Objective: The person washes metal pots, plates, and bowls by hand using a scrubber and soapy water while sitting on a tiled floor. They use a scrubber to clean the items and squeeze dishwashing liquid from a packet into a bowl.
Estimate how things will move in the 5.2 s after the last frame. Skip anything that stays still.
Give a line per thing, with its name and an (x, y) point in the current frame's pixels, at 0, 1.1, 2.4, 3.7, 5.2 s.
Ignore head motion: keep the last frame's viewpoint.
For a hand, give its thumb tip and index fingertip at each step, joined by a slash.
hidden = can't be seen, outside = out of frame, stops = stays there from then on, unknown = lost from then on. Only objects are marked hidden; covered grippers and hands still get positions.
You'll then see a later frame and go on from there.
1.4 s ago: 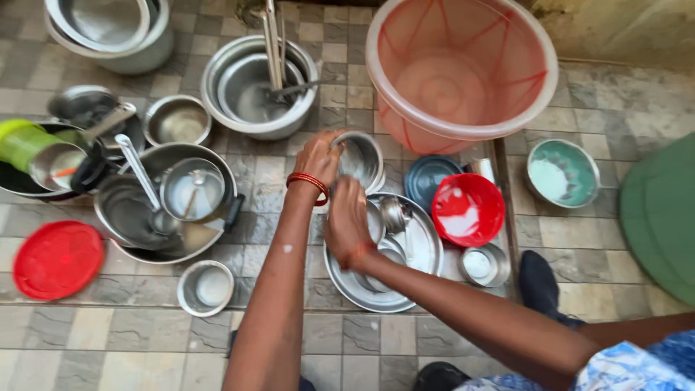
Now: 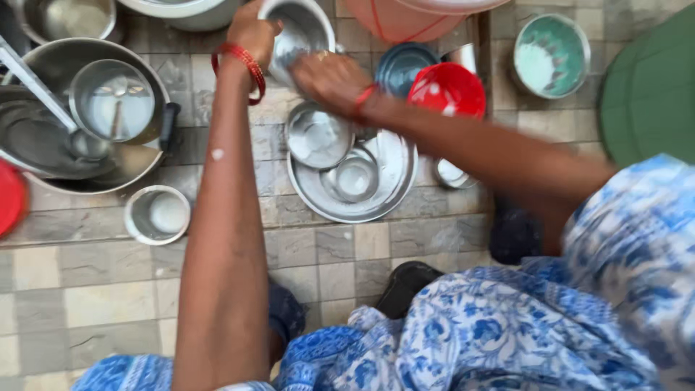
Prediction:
small steel pot: (298, 38) (309, 42) (311, 54) (280, 38) (279, 52)
steel wool scrubber: (293, 62) (302, 38) hidden hidden (272, 12)
left hand: (288, 11)/outside (293, 13)/(292, 0) (302, 25)/(313, 8) (243, 7)/(271, 33) (243, 7)/(268, 57)
right hand: (277, 90)/(263, 72) (306, 95)/(301, 70) (302, 103)/(305, 86) outside/(301, 17) (276, 35)/(279, 24)

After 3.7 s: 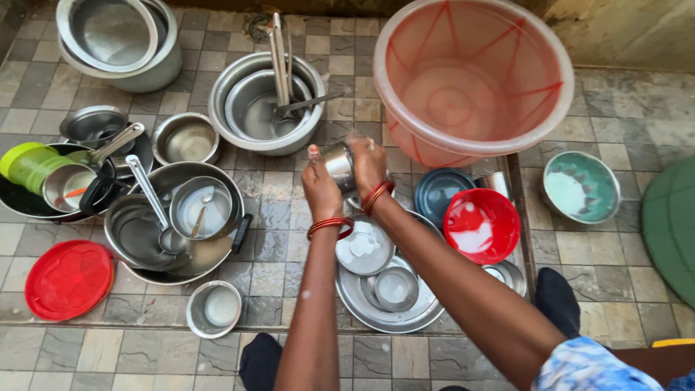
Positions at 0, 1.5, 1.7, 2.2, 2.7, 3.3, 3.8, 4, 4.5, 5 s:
small steel pot: (339, 168) (336, 178) (339, 172) (349, 152) (338, 149) (345, 184) (334, 183) (330, 183) (327, 187) (354, 195)
steel wool scrubber: hidden (334, 149) hidden hidden hidden hidden hidden (330, 159) (337, 167) (352, 180)
left hand: (314, 147)/(331, 162) (314, 148)/(327, 179) (317, 134)/(340, 153) (336, 99)/(332, 130) (311, 116)/(328, 124) (328, 140)/(316, 171) (302, 142)/(307, 133) (285, 146)/(296, 142) (299, 168)/(328, 160) (334, 165)/(339, 197)
right hand: (358, 138)/(358, 154) (336, 166)/(339, 157) (342, 181)/(337, 147) (351, 145)/(358, 130) (338, 167)/(336, 131) (327, 164)/(329, 143) (334, 200)/(331, 154) (314, 175)/(310, 146) (321, 151)/(324, 132) (344, 170)/(364, 184)

